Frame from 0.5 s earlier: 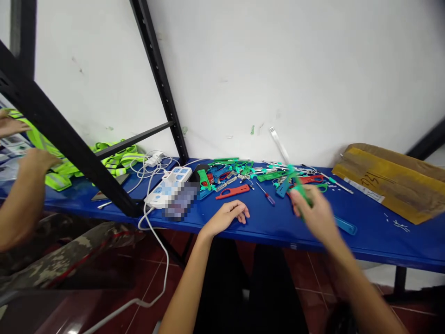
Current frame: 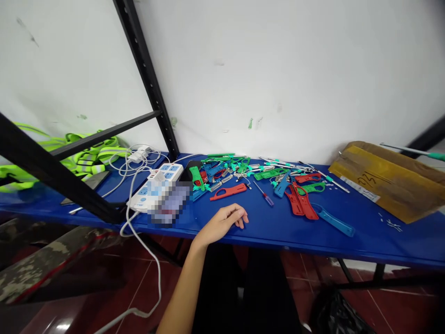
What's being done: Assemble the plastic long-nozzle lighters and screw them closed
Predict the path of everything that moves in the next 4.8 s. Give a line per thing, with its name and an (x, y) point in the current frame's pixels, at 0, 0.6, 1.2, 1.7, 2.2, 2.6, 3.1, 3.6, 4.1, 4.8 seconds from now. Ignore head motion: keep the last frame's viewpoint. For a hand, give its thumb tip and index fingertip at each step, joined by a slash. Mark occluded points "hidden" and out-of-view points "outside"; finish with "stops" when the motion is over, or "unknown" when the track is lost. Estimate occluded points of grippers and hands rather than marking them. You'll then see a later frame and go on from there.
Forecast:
blue lighter casing half: (281, 186) (281, 186) (281, 189) (282, 190) (285, 156) (312, 153) (315, 154) (254, 209) (254, 213) (254, 213)
metal nozzle tube with wires: hidden hidden hidden hidden hidden hidden hidden hidden (284, 165) (281, 141)
left hand: (246, 209)/(247, 220) (245, 203)/(245, 213) (232, 163)/(228, 161) (226, 163)/(227, 162) (217, 154)/(219, 152) (214, 153)/(217, 152) (254, 167)/(254, 164) (231, 162)/(240, 161) (235, 171)/(245, 173) (243, 163)/(246, 155)

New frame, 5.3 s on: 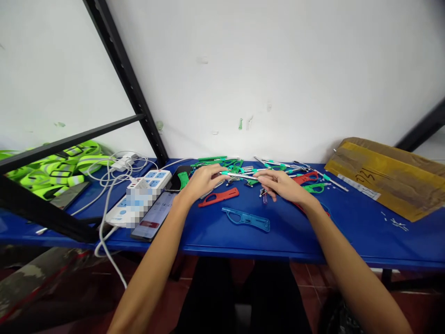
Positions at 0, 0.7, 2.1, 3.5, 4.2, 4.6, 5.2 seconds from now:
blue lighter casing half: (248, 220) (248, 219) (249, 233) (255, 220) (250, 220) (249, 219) (250, 225)
metal nozzle tube with wires: (240, 174) (217, 212) (220, 216) (212, 211) (211, 215) (210, 214) (215, 219)
left hand: (231, 176)/(231, 175) (221, 215)/(227, 208) (221, 222)/(231, 212) (225, 213)/(229, 209) (225, 215)/(227, 213) (225, 216)/(228, 215) (226, 219)/(226, 221)
right hand: (258, 180)/(257, 183) (250, 224)/(254, 199) (254, 226)/(250, 219) (253, 223)/(252, 211) (255, 221)/(251, 222) stops

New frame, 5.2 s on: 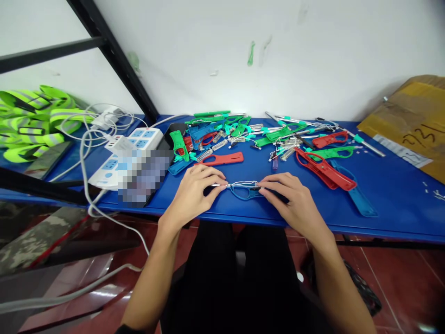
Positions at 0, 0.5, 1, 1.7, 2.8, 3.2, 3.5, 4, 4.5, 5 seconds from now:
metal nozzle tube with wires: (213, 185) (210, 184) (209, 181) (206, 181) (204, 180) (216, 181) (218, 182) (217, 185) (210, 182) (212, 184)
left hand: (226, 185)/(226, 187) (225, 184)/(226, 187) (224, 185)/(226, 187) (245, 183)/(246, 183) (250, 181)/(253, 186) (261, 176)/(251, 191) (259, 179)/(250, 188) (256, 174)/(248, 180) (227, 185)/(230, 181) (228, 184)/(230, 186)

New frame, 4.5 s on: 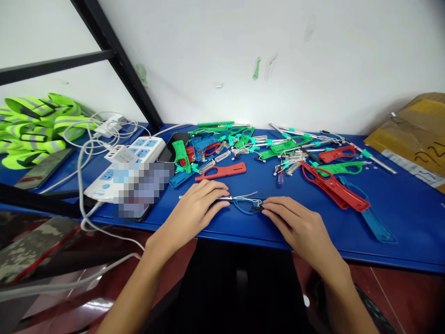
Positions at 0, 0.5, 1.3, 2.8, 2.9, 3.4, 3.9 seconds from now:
turquoise plastic trigger: hidden hidden hidden hidden (264, 164) (250, 206) (254, 209)
left hand: (230, 202)/(233, 197) (231, 200)/(233, 201) (231, 199)/(233, 201) (254, 136)/(257, 139) (255, 158)/(255, 159) (242, 204)/(242, 205) (250, 209)/(243, 209)
right hand: (267, 212)/(263, 209) (268, 209)/(261, 208) (275, 214)/(258, 206) (277, 212)/(262, 206) (275, 214)/(263, 208) stops

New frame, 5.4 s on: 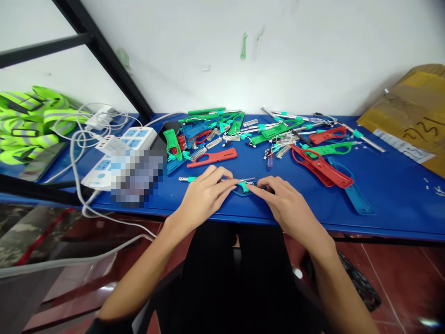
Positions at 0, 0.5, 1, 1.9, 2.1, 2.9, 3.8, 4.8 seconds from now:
blue lighter casing half: (251, 188) (250, 188) (252, 188) (246, 198) (245, 199) (245, 196) (245, 196) (253, 196)
metal nozzle tube with wires: (200, 180) (199, 178) (201, 179) (188, 194) (189, 193) (191, 195) (187, 193) (182, 199)
turquoise plastic trigger: (243, 186) (243, 185) (243, 185) (237, 195) (237, 195) (238, 194) (238, 193) (242, 195)
left hand: (234, 186)/(239, 180) (236, 180)/(234, 182) (238, 194)/(238, 184) (224, 202)/(230, 194) (222, 200)/(229, 191) (218, 194)/(222, 195) (218, 194)/(230, 190) (224, 198)/(227, 179)
right hand: (265, 194)/(244, 186) (265, 195)/(244, 185) (264, 194)/(242, 186) (266, 203)/(239, 195) (264, 206)/(240, 199) (264, 203)/(240, 197) (254, 203)/(238, 197) (273, 148)/(268, 145)

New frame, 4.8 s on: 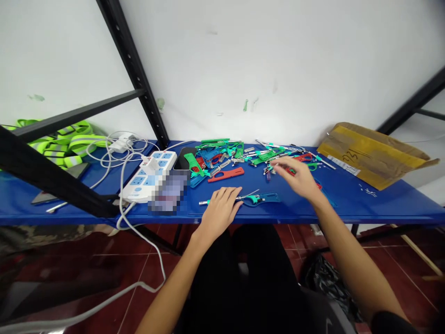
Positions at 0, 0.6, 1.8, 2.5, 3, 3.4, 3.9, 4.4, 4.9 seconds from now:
metal nozzle tube with wires: (216, 201) (220, 199) (230, 197) stops
clear lighter fuel tank: hidden (275, 168) (235, 194) (234, 188) (247, 196) (251, 198) (252, 200) (255, 202) (256, 203)
small white plastic fitting: hidden hidden hidden (326, 164) (268, 194) (266, 196) (266, 200) stops
left hand: (242, 202)/(242, 188) (241, 201)/(241, 188) (230, 194)/(235, 187) (232, 190)/(235, 177) (253, 198)/(255, 195) (256, 199)/(257, 197) (259, 203)/(260, 202) (259, 205)/(262, 204) (259, 205)/(263, 205)
right hand: (274, 165)/(269, 164) (279, 158)/(279, 161) (322, 165)/(323, 165) (324, 158)/(322, 160) (273, 195)/(269, 190) (271, 195)/(267, 197) (270, 198)/(272, 199) stops

